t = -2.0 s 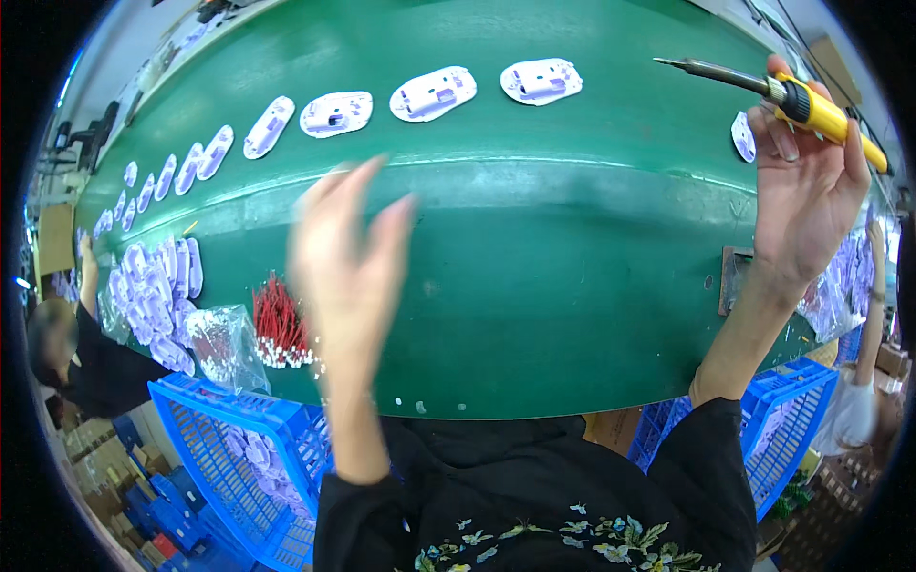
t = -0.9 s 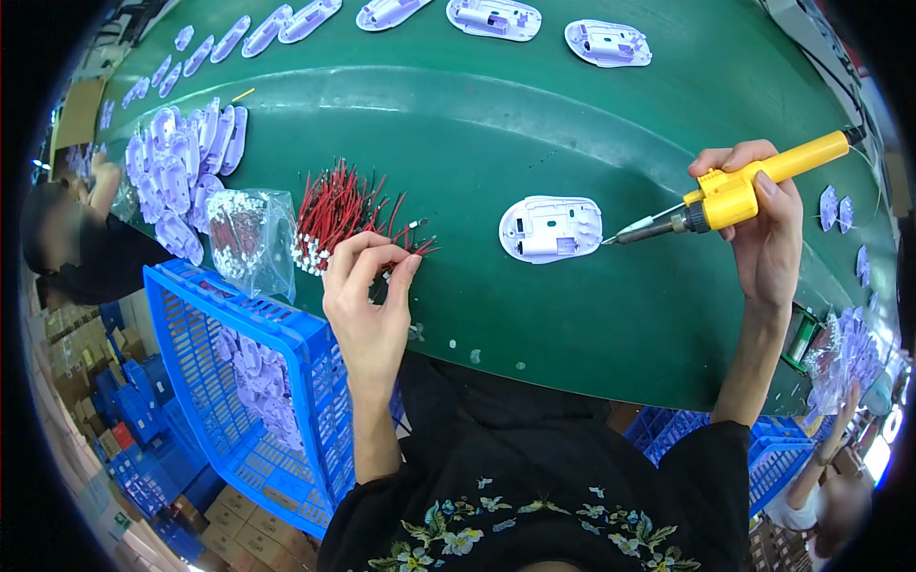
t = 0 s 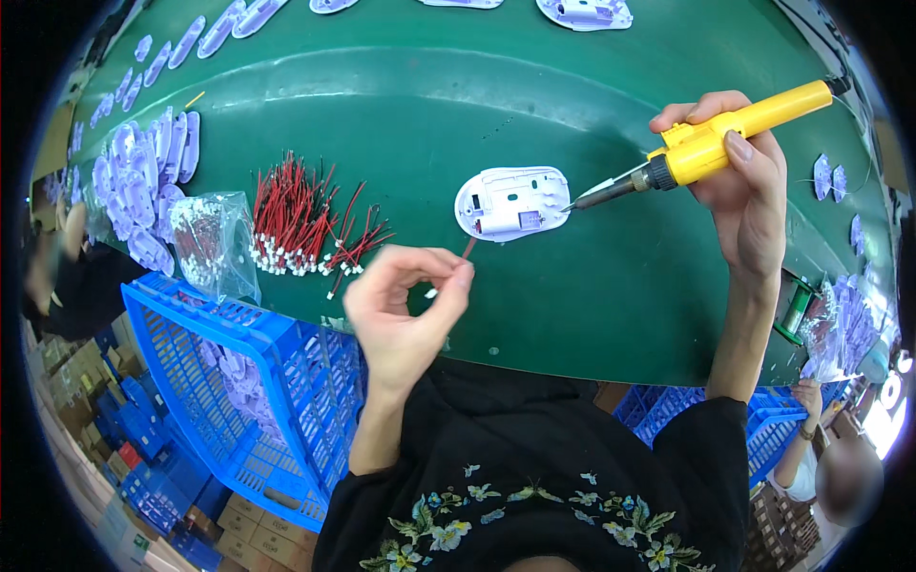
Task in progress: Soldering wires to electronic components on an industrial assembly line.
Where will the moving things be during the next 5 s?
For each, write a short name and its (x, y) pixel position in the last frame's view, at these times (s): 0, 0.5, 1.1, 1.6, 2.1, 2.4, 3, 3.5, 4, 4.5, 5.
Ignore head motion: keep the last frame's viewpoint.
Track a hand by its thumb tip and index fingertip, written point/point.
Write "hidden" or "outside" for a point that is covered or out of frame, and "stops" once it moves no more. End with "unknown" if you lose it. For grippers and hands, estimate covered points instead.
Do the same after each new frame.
yellow soldering iron: (708, 149) (706, 150) (657, 149) (650, 151) (665, 148) (675, 147) (591, 120) (560, 114) (555, 120) stops
lavender plastic mouse shell: (512, 203) (512, 203) (512, 203) (512, 203) (512, 203) (512, 203) (495, 215) stops
red and black wire with white connector: (455, 266) (477, 294) (509, 253) (511, 252) (510, 253) (510, 253) (452, 243) (444, 243) stops
left hand: (462, 272)/(448, 262) (463, 307)/(467, 293) (513, 249)/(509, 235) (514, 250)/(511, 236) unknown
right hand: (730, 131)/(691, 107) (734, 128)/(691, 105) (668, 126)/(642, 116) (661, 130)/(638, 121) unknown

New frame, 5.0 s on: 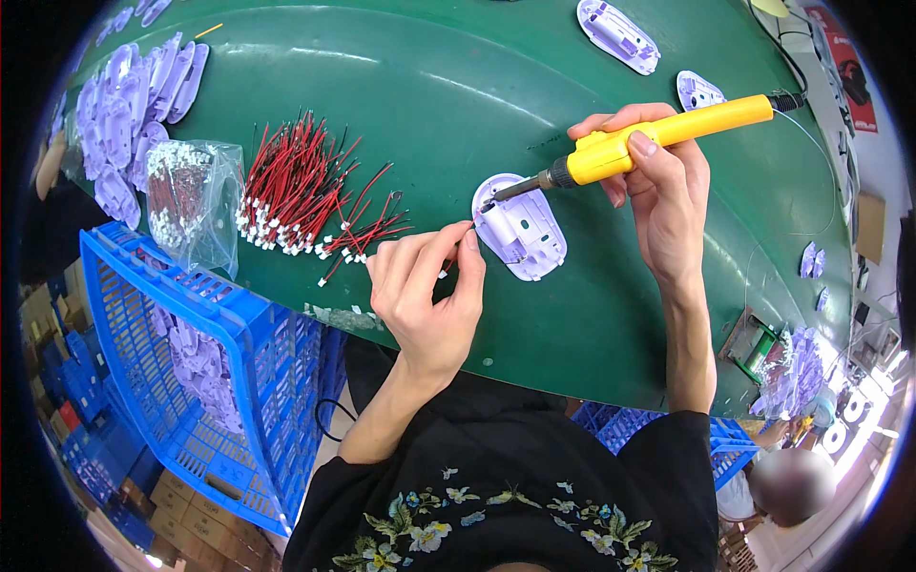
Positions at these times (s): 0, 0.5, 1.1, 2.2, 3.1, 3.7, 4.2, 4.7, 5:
yellow soldering iron: (613, 154) (612, 154) (789, 228) (869, 288) (732, 233) (685, 231) (676, 228) (674, 235) (673, 236)
lavender plastic mouse shell: (700, 94) (700, 94) (700, 94) (721, 115) (557, 247) (543, 241) stops
left hand: (464, 238)/(463, 226) (465, 237)/(463, 225) (458, 258)/(453, 237) (696, 128)/(703, 111) (334, 222)/(326, 215) (525, 293)/(523, 292) (523, 286)/(521, 284) stops
right hand: (631, 130)/(611, 120) (633, 130)/(608, 120) (822, 231)/(797, 189) (880, 331)/(882, 277) (757, 227)/(728, 191) (706, 212)/(680, 197) (697, 208)/(672, 195) (696, 214)/(669, 202) unknown

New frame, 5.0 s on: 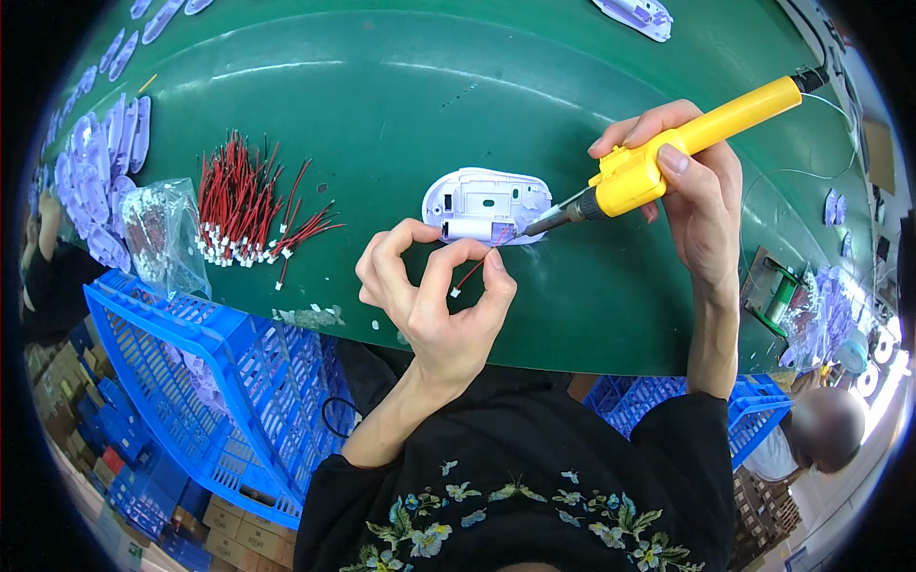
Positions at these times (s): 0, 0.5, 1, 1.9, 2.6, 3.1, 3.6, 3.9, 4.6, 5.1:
yellow soldering iron: (643, 172) (640, 174) (658, 170) (640, 169) (643, 171) (648, 170) (681, 164) (721, 138) (599, 130) (588, 129)
lavender plastic mouse shell: (487, 206) (488, 207) (489, 206) (486, 208) (488, 207) (486, 208) (486, 206) (507, 216) (493, 221) (493, 221)
red and black wire with white connector: (479, 265) (478, 264) (480, 262) (480, 263) (479, 263) (478, 264) (477, 261) (474, 245) (448, 238) (448, 239)
left hand: (484, 259)/(475, 257) (483, 258)/(473, 255) (484, 255)/(474, 252) (489, 267)/(478, 257) (489, 263)/(476, 252) (486, 264)/(474, 254) (483, 260)/(470, 250) (487, 241)/(476, 230) (443, 248)/(440, 242) (441, 246)/(437, 243)

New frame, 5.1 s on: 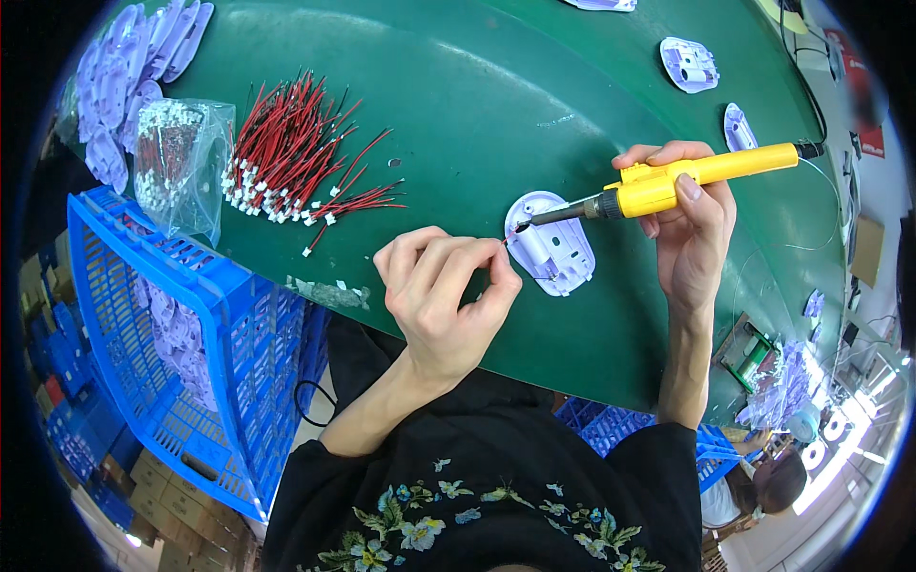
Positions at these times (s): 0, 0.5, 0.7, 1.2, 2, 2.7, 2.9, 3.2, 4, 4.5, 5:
yellow soldering iron: (658, 187) (657, 191) (653, 191) (652, 192) (793, 256) (857, 312) (866, 315) (877, 325) (787, 275) (740, 240) (718, 239)
lavender plastic mouse shell: (550, 243) (550, 243) (550, 243) (550, 243) (550, 243) (104, 312) hidden hidden hidden hidden hidden
red and black wire with white connector: (417, 284) (417, 284) (417, 284) (417, 284) (417, 284) (417, 284) (417, 284) (417, 284) (417, 284) (469, 280) (528, 266)
left hand: (489, 253)/(494, 249) (487, 252)/(491, 244) (489, 252)/(487, 248) (487, 252)/(487, 248) (486, 248)/(485, 238) (95, 379)/(80, 362) (105, 292)/(84, 285) (736, 167)/(758, 147) (434, 282)/(408, 274) (459, 297)/(448, 277) (515, 271)/(518, 266)
right hand: (682, 177)/(653, 152) (686, 178)/(655, 153) (685, 178)/(654, 153) (684, 179)/(653, 153) (828, 272)/(799, 215) (871, 332)/(869, 279) (877, 350)/(882, 302) (882, 362)/(888, 313) (825, 280)/(798, 234) (762, 241)/(735, 205) (748, 225)/(721, 199)

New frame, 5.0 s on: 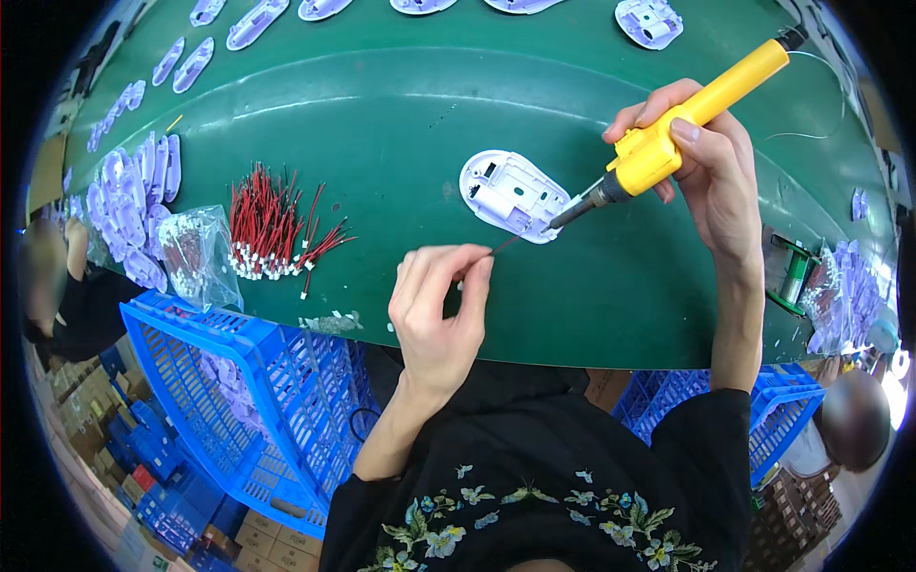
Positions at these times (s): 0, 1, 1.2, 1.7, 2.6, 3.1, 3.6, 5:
yellow soldering iron: (651, 154) (630, 150) (629, 152) (629, 154) (683, 130) (666, 118) (598, 107) (600, 111)
lavender plastic mouse shell: (515, 196) (515, 196) (515, 196) (515, 196) (515, 196) (526, 213) (512, 220) (512, 220)
red and black wire with white connector: (490, 255) (503, 260) (503, 260) (504, 259) (502, 252) (508, 241) (461, 237) (461, 241)
left hand: (477, 263)/(474, 258) (504, 267)/(493, 259) (506, 265)/(494, 259) (500, 265)/(493, 258) (497, 263)/(494, 254) (499, 249)/(497, 237) (467, 225)/(461, 216) (466, 227)/(462, 219)
right hand: (674, 122)/(639, 110) (649, 118)/(617, 115) (646, 118)/(614, 114) (650, 122)/(617, 115) (714, 107)/(667, 87) (697, 87)/(653, 74) (617, 76)/(585, 73) (624, 80)/(592, 73)

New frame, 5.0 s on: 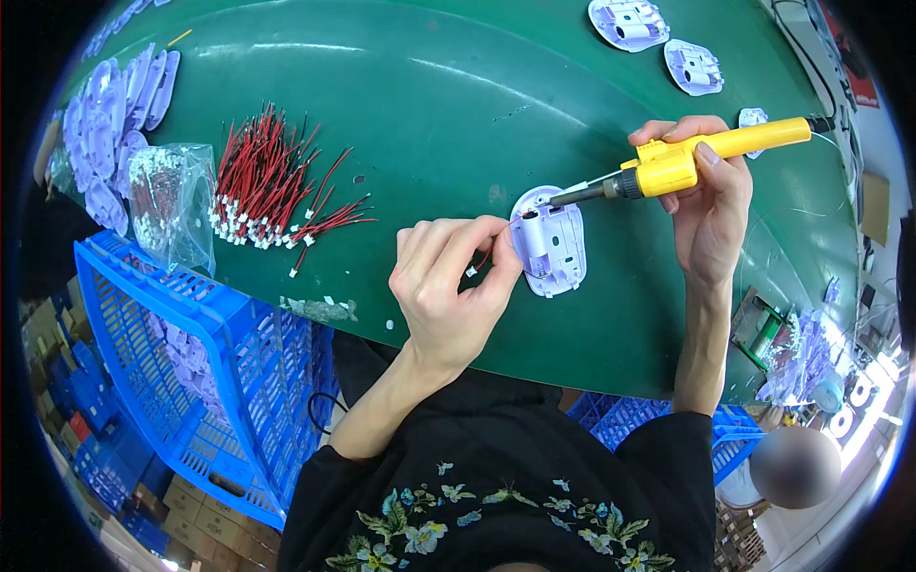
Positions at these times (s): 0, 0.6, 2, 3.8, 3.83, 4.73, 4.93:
yellow soldering iron: (670, 166) (664, 164) (769, 172) (894, 268) (895, 270) (896, 278) (892, 253)
lavender plastic mouse shell: (694, 69) (694, 69) (694, 69) (694, 69) (787, 134) (687, 120) (687, 120)
lavender plastic mouse shell: (628, 21) (628, 21) (628, 21) (628, 21) (628, 21) (696, 59) (591, 152)
left hand: (497, 235)/(499, 228) (497, 235)/(498, 230) (495, 236)/(496, 229) (721, 137)/(716, 116) (733, 136)/(724, 110) (685, 78)/(675, 53) (572, 181)/(585, 152)
right hand: (704, 149)/(672, 127) (691, 146)/(661, 127) (805, 179)/(768, 127) unknown

